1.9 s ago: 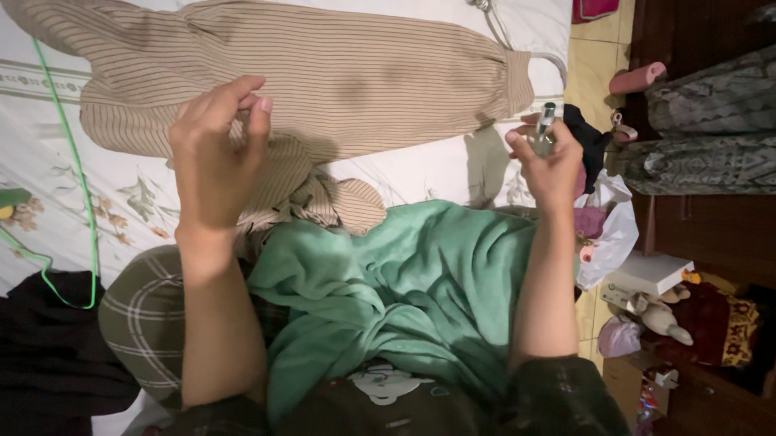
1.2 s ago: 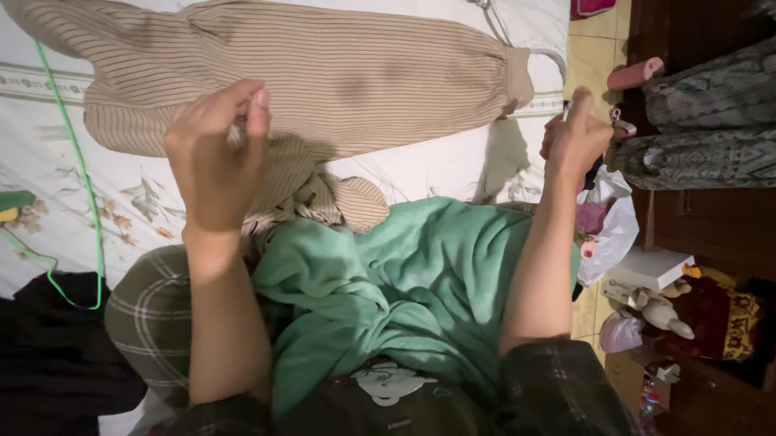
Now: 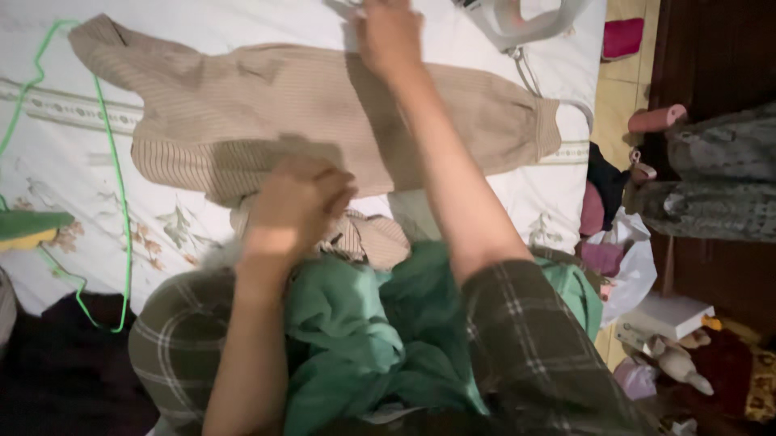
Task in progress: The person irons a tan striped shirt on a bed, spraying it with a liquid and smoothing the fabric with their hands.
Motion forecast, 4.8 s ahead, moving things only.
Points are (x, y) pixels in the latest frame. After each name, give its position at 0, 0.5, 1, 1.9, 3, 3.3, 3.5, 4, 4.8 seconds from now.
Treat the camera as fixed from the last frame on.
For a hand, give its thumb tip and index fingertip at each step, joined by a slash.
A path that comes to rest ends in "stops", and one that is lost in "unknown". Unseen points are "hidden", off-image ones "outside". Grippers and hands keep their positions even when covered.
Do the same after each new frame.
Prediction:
small clear spray bottle: (355, 10) outside hidden hidden hidden hidden hidden hidden hidden
white electric iron: (524, 19) (524, 19) hidden hidden (392, 166) (407, 158) (362, 152) (309, 133) (317, 90)
left hand: (346, 191)/(343, 186) (354, 193)/(349, 183) (354, 201)/(344, 196) (352, 207)/(336, 200) (291, 179)/(292, 163) (288, 179)/(268, 145) (286, 181)/(256, 139) (296, 191)/(246, 141) (271, 151)/(242, 98)
right hand: (359, 18)/(366, 5) (548, 6)/outside unknown

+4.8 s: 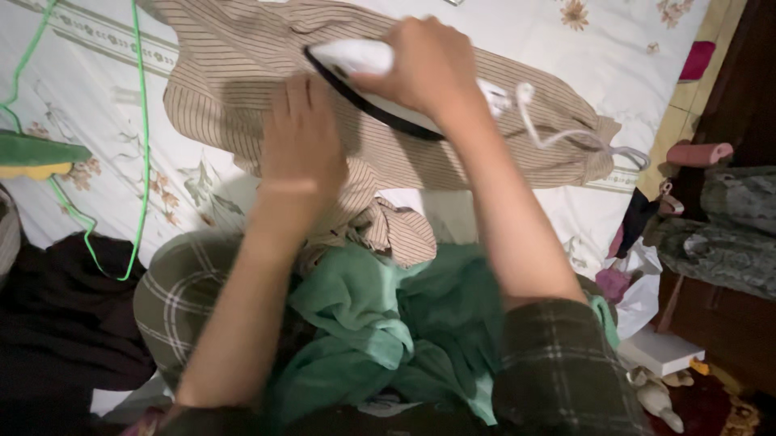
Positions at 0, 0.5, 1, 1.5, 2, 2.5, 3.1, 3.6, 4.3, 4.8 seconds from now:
white electric iron: (394, 85) (407, 62) (406, 58) (404, 53) (528, 104) (568, 125) (557, 145) (516, 113) (553, 151) (499, 126)
left hand: (329, 138)/(312, 80) (281, 64)/(268, 3) (297, 60)/outside (305, 67)/outside (422, 62)/(394, 11) (423, 71)/(396, 17) (413, 81)/(393, 28) (415, 168)/(402, 118) (405, 172)/(385, 121) (366, 158)/(332, 113)
right hand: (359, 85)/(401, 69) (366, 54)/(415, 37) unknown

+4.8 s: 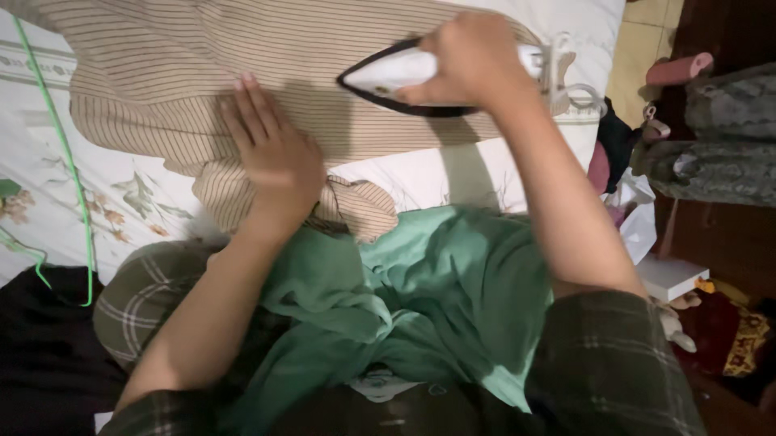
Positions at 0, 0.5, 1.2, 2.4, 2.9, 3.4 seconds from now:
white electric iron: (436, 76) (402, 127) (566, 97) hidden hidden hidden
left hand: (307, 134)/(261, 92) (291, 135)/(262, 90) (453, 88)/(437, 31) (463, 156)/(467, 104) (473, 159)/(471, 109) (449, 197)/(462, 145)
right hand: (407, 99)/(430, 60) (385, 163)/(402, 131) (553, 68)/(595, 90) unknown

